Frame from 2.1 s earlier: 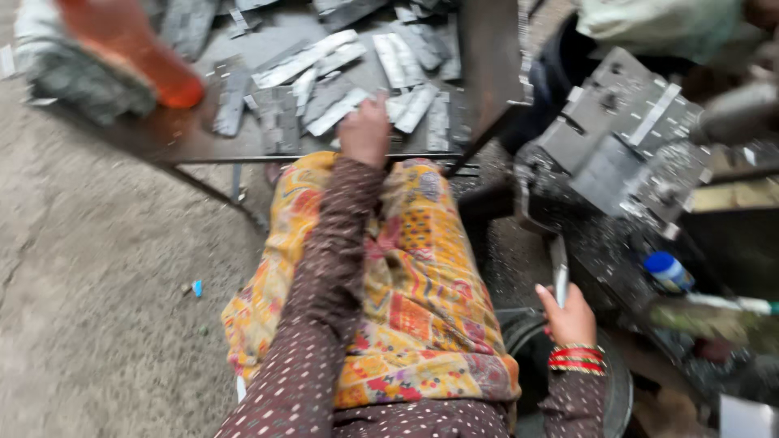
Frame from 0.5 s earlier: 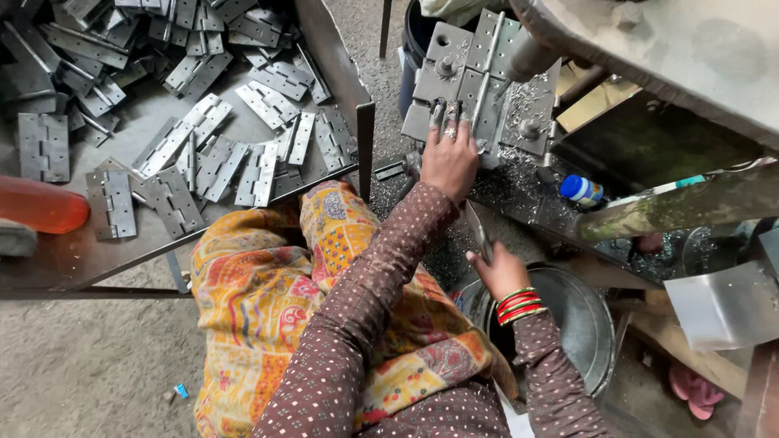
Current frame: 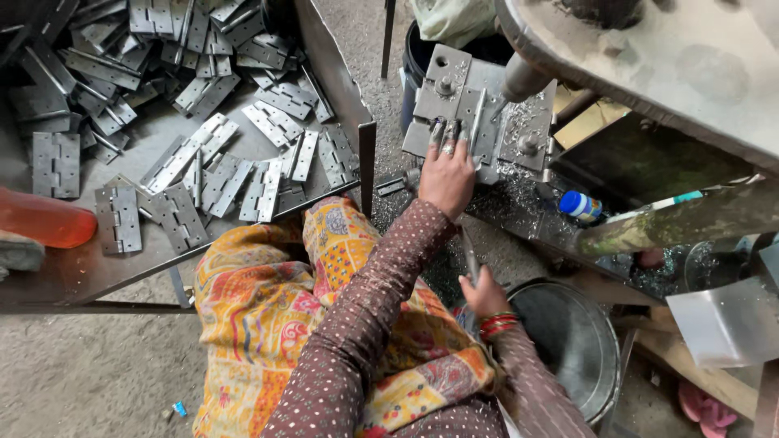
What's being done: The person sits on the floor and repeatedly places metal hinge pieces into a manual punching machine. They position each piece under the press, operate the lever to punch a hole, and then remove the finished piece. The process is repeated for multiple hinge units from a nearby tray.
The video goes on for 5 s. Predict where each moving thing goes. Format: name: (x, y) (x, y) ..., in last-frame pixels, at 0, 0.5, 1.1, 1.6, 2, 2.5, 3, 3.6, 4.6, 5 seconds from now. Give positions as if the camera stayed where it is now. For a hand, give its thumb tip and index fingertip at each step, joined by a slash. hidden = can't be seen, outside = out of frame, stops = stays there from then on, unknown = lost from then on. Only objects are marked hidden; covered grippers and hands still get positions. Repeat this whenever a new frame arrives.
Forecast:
metal press lever handle: (471, 259) (468, 257) (466, 258) (481, 243) (483, 246) (483, 246) (465, 257) (468, 257) (475, 257) (468, 260)
steel butt hinge: (476, 124) (489, 102) (490, 87) (476, 175) (484, 125) (473, 151) (476, 133) (475, 121) (487, 105) (495, 87)
left hand: (466, 160)/(463, 153) (470, 145)/(469, 140) (469, 126)/(467, 126) (466, 206)/(468, 185) (498, 150)/(495, 139) (480, 180)/(458, 156) (479, 165)/(463, 151) (468, 148)/(462, 138) (468, 148)/(468, 137) (474, 136)/(471, 130)
right hand: (464, 271)/(480, 269) (459, 271)/(473, 272) (454, 270)/(469, 267) (482, 255)/(497, 250) (484, 256)/(495, 254) (482, 256)/(495, 255) (459, 271)/(476, 272) (463, 271)/(479, 271) (467, 273)/(480, 274) (458, 271)/(472, 273)

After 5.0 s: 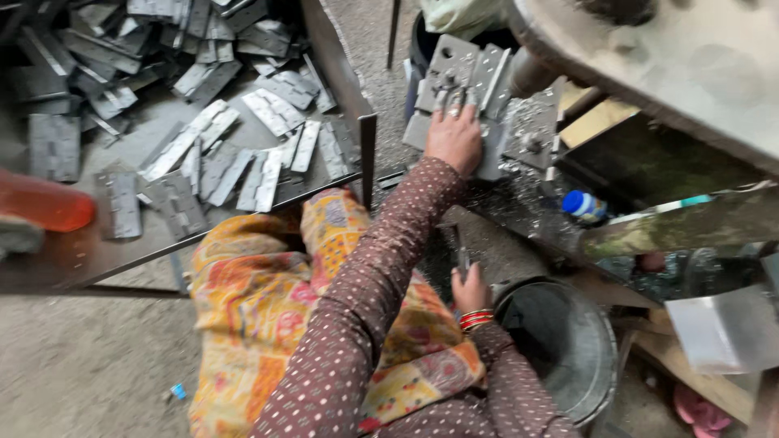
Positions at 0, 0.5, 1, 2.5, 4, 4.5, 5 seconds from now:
metal press lever handle: (463, 258) (477, 245) (476, 247) (479, 249) (480, 242) (471, 259) (461, 258)
steel butt hinge: (259, 180) (248, 183) (284, 154) (474, 142) (486, 94) (486, 103) (491, 85)
left hand: (470, 132)/(467, 127) (288, 188)/(270, 172) (275, 171)/(255, 151) (467, 170)/(463, 154) (469, 141)/(466, 131) (464, 144)/(463, 137) (469, 125)/(467, 123)
right hand: (453, 269)/(466, 271) (466, 266)/(479, 271) (463, 265)/(477, 269) (467, 268)/(484, 267) (470, 266)/(487, 268) (462, 271)/(478, 273) (454, 268)/(467, 267)

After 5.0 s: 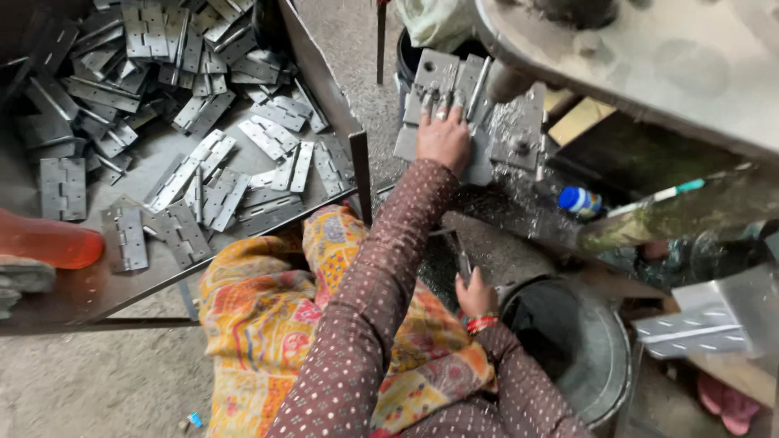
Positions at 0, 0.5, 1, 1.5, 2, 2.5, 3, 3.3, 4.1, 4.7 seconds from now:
metal press lever handle: (463, 263) (483, 248) (482, 251) (479, 253) (469, 260) (477, 251) (461, 266) (465, 260) (460, 259) (477, 244)
steel butt hinge: (476, 92) (469, 146) (471, 138) (453, 154) (463, 143) (464, 125) (460, 126) (470, 103) (468, 86) (469, 89)
left hand: (459, 132)/(457, 130) (460, 192)/(460, 182) (484, 156)/(482, 147) (459, 191)/(443, 156) (470, 174)/(454, 154) (453, 165)/(453, 150) (453, 160)/(451, 150) (464, 136)/(461, 122) (461, 137)/(458, 129) (297, 185)/(285, 159)
right hand: (456, 273)/(469, 271) (481, 257)/(493, 258) (477, 260)/(487, 259) (472, 262)/(489, 255) (459, 273)/(478, 263) (466, 275)/(484, 271) (453, 278)/(470, 272) (457, 272)/(474, 269) (455, 272)/(468, 271) (464, 265)/(480, 269)

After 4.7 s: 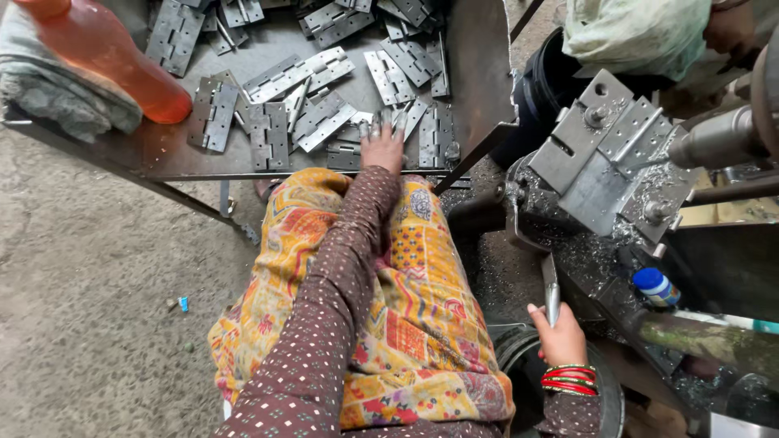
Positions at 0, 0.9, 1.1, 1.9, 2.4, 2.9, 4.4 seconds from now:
metal press lever handle: (551, 292) (542, 298) (537, 305) (543, 300) (508, 297) (507, 295) (514, 305)
steel butt hinge: (405, 122) (591, 148) (578, 182) (604, 211) (608, 195) (607, 175) (618, 171)
left hand: (397, 150)/(399, 121) (539, 197)/(559, 181) (541, 221)/(572, 206) (558, 236)/(567, 218) (566, 222)/(567, 208) (576, 202)/(575, 190) (581, 194)/(578, 189)
right hand: (530, 306)/(540, 316) (524, 313)/(540, 321) (523, 312)/(543, 319) (525, 311)/(545, 318) (496, 306)/(510, 310) (501, 305)/(515, 310) (503, 313)/(519, 317)

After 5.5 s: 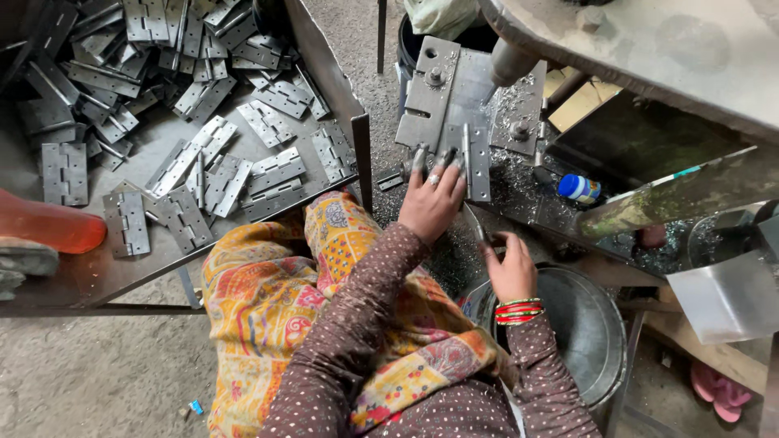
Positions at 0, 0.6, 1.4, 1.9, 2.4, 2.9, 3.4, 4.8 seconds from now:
metal press lever handle: (478, 230) (479, 239) (459, 252) (479, 245) (477, 252) (465, 254) (463, 254) (477, 247)
steel butt hinge: (465, 162) (441, 133) (460, 130) (468, 108) (467, 112) (472, 94) (477, 77) (472, 82)
steel butt hinge: (226, 184) (226, 184) (226, 184) (226, 184) (226, 184) (226, 184) (226, 184) (340, 123)
left hand: (459, 191)/(461, 176) (461, 144)/(459, 121) (460, 147)/(453, 139) (459, 141)/(458, 127) (459, 146)/(457, 135) (461, 136)/(459, 123) (464, 113)/(463, 107) (327, 138)/(322, 117)
right hand: (483, 245)/(497, 237) (477, 246)/(493, 242) (458, 263)/(473, 263) (469, 265)/(489, 266) (468, 268)/(485, 268) (459, 264)/(472, 267) (459, 263)/(474, 265) (466, 262)/(480, 265)

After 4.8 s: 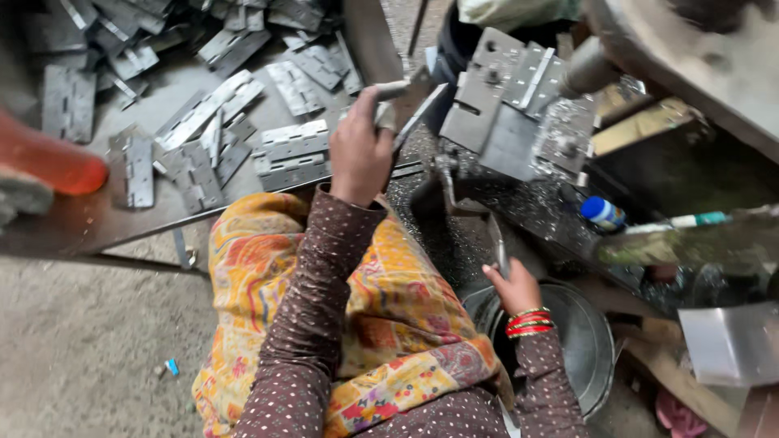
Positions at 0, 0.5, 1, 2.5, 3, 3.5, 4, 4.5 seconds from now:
metal press lever handle: (500, 253) (503, 253) (480, 258) (489, 259) (481, 254) (504, 254) stops
steel butt hinge: (408, 107) (514, 160) (524, 140) (534, 104) (546, 77) (526, 167) (515, 118) (525, 149)
left hand: (384, 120)/(384, 96) (521, 193)/(498, 161) (511, 159)/(506, 141) (513, 138)/(509, 134) (513, 120)/(509, 120) (505, 199)/(508, 183) (546, 152)/(548, 136) (515, 172)/(504, 151)
right hand: (488, 268)/(499, 272) (489, 269)/(507, 270) (474, 268)/(487, 269) (481, 269)/(494, 272) (467, 268)/(480, 271) (491, 267)/(507, 267) stops

